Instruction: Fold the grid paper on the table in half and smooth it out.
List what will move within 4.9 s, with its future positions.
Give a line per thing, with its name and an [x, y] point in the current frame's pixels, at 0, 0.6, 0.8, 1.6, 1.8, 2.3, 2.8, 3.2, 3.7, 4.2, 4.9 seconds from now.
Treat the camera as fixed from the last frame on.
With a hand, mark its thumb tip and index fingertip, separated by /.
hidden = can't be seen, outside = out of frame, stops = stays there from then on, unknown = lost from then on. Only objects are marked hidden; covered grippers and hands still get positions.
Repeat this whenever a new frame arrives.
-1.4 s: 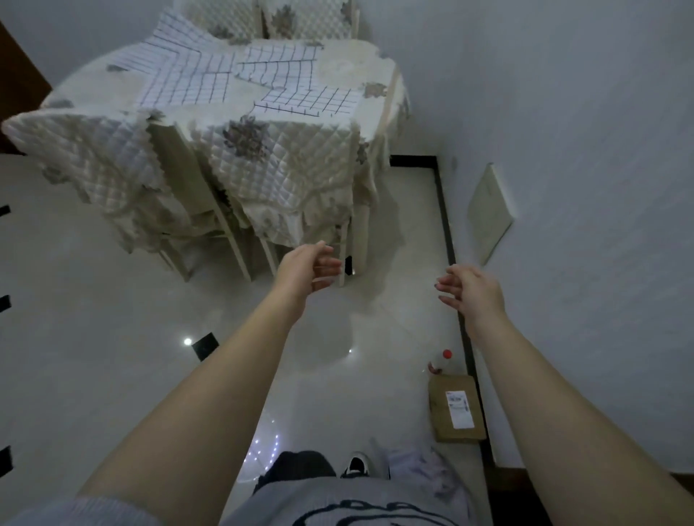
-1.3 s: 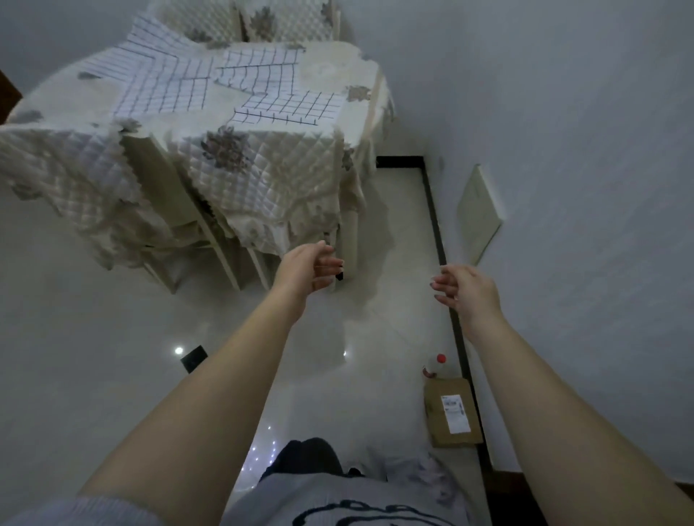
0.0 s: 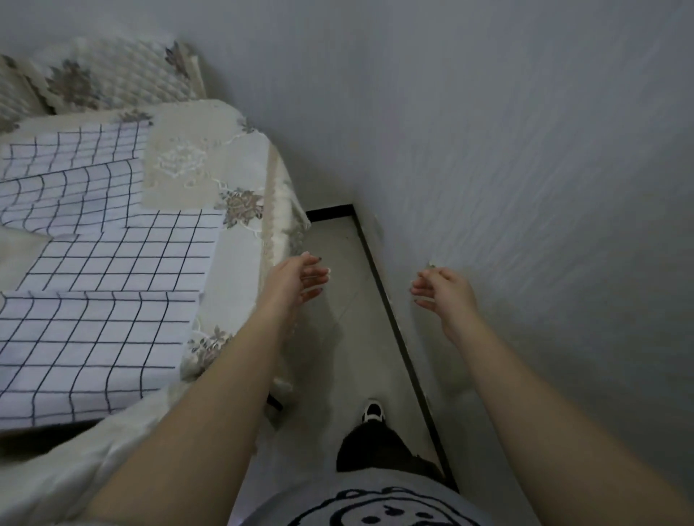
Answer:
white grid paper sheet: [72, 174] [72, 174] [72, 174] [72, 174] [72, 174] [72, 174] [77, 171] [82, 171] [122, 155] [158, 153] [156, 135]
left hand: [307, 256]/[320, 262] [291, 159]/[300, 162] [268, 136]/[277, 139] [133, 144]/[139, 144] [121, 156]/[125, 158] [146, 142]/[139, 142] [148, 159]/[115, 169] [145, 161]/[122, 173] [184, 153]/[161, 163] [224, 151]/[209, 166] [202, 206]/[189, 224]
right hand: [422, 275]/[416, 278] [377, 169]/[374, 170] [351, 148]/[347, 149] [194, 113]/[191, 115] [163, 120]/[162, 122] [157, 117]/[150, 119] [143, 148]/[112, 146] [142, 149]/[118, 152] [181, 142]/[159, 145] [235, 153]/[214, 155] [192, 184]/[181, 198]

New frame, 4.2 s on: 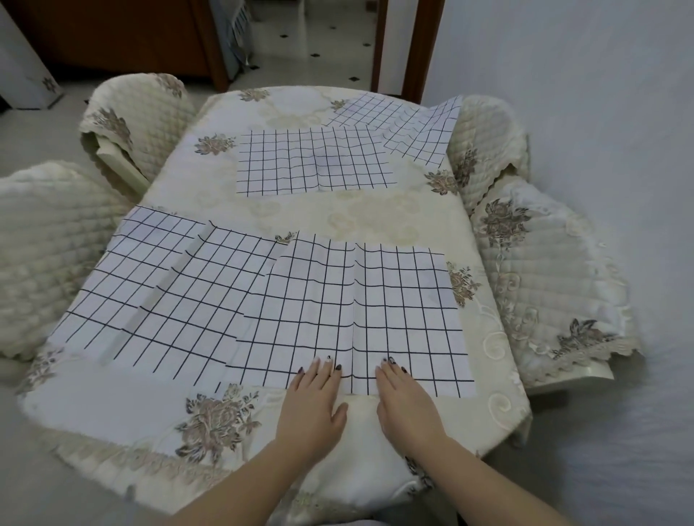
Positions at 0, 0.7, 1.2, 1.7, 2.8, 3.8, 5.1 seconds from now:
white grid paper sheet: [354, 314] [353, 312] [351, 313] [364, 305] [441, 316] [325, 314] [343, 314]
left hand: [346, 407]/[339, 380] [229, 368]/[204, 351] [247, 357]/[251, 348] [262, 323]/[271, 328] [396, 326]/[390, 335] [275, 318]/[284, 321] [290, 326]/[290, 327]
right hand: [382, 426]/[379, 390] [245, 356]/[243, 343] [237, 343]/[254, 352] [297, 298]/[298, 300] [529, 331]/[521, 321] [364, 318]/[362, 325] [384, 314]/[382, 317]

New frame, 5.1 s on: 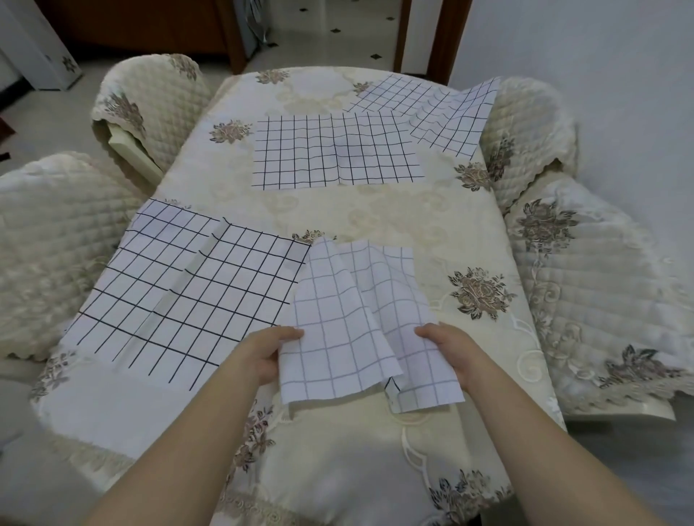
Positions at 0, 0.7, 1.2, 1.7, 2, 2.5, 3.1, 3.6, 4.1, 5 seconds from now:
white grid paper sheet: [363, 325] [382, 330] [389, 334] [421, 343] [435, 342] [451, 337] [448, 337] [449, 330] [466, 309] [463, 301]
left hand: [307, 339]/[307, 339] [273, 328]/[283, 335] [287, 299]/[285, 286] [384, 307]/[397, 267] [421, 299]/[418, 268] [385, 309]/[376, 298] [381, 323]/[379, 321] [395, 328]/[391, 321] [410, 306]/[407, 304] [443, 337]/[431, 298]
right hand: [410, 331]/[407, 332] [476, 337]/[479, 332] [500, 341]/[508, 337] [361, 281]/[369, 286] [441, 290]/[446, 296] [497, 328]/[502, 336] [513, 345]/[517, 350] [494, 341]/[502, 347] [516, 313]/[513, 315] [451, 325]/[454, 297]

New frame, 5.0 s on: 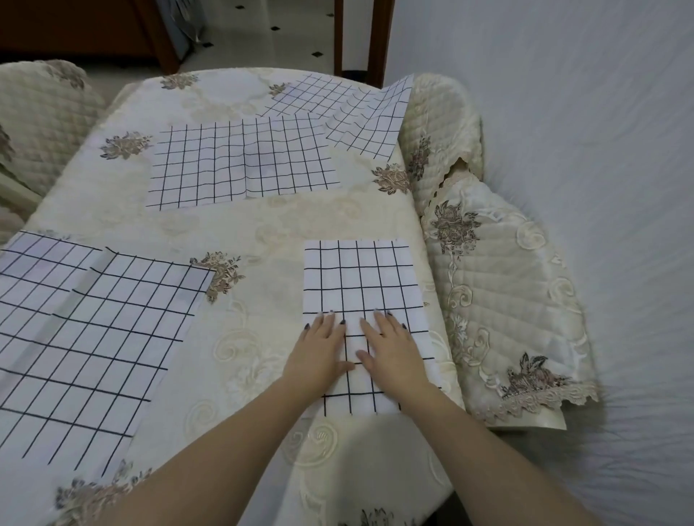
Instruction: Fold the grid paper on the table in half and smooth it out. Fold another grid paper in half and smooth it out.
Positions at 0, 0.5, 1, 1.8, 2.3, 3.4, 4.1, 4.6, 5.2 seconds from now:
left hand: [352, 358]/[341, 316] [343, 293]/[328, 269] [352, 302]/[348, 267] [343, 399]/[332, 353] [331, 414]/[332, 374] [311, 380]/[303, 348] outside outside outside
right hand: [359, 345]/[363, 313] [368, 292]/[375, 269] [366, 297]/[374, 260] [368, 394]/[373, 356] [391, 413]/[392, 375] [355, 373]/[360, 345] [86, 429]/[80, 413] outside outside

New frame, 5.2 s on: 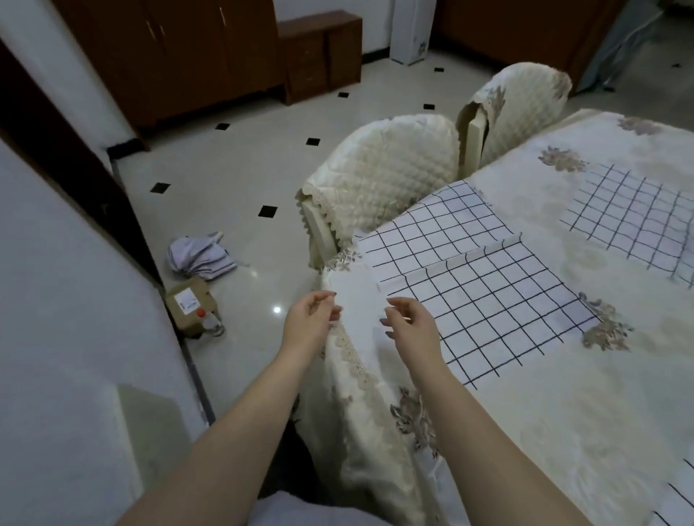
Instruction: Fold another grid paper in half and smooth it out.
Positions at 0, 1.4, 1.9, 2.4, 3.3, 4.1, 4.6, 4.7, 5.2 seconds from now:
white grid paper sheet: [466, 273] [451, 273] [453, 278] [463, 277] [527, 318] [554, 464] outside outside outside
left hand: [328, 299]/[334, 296] [368, 223]/[370, 220] [369, 226]/[376, 225] [401, 209]/[410, 210] [464, 254]/[477, 259] [494, 334]/[503, 335] [503, 360]/[514, 364] [503, 367]/[505, 375] [510, 389]/[505, 391]
right hand: [389, 308]/[387, 301] [395, 242]/[399, 240] [376, 235]/[380, 228] [410, 218]/[423, 218] [560, 356]/[544, 366] outside outside outside outside

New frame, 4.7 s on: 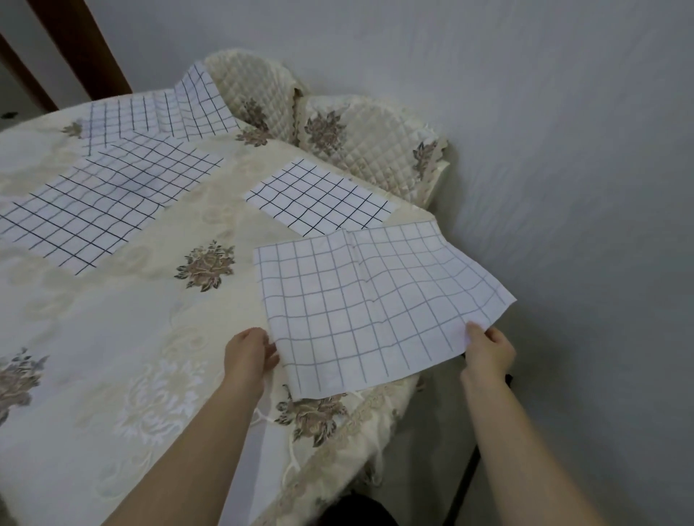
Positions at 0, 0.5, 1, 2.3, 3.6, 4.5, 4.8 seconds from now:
white grid paper sheet: [371, 302] [371, 306] [340, 303] [299, 308] [247, 358] [246, 353] [204, 369]
left hand: [263, 337]/[271, 336] [283, 332]/[284, 336] [273, 337]/[275, 339] [259, 346]/[264, 350] [202, 399]/[209, 396] [190, 362]/[184, 362] [139, 394]/[134, 400]
right hand: [470, 325]/[475, 332] [475, 329]/[475, 335] [417, 297]/[407, 286] [328, 316]/[317, 295] [276, 344]/[286, 323] [301, 323]/[297, 323] [254, 326]/[249, 325]

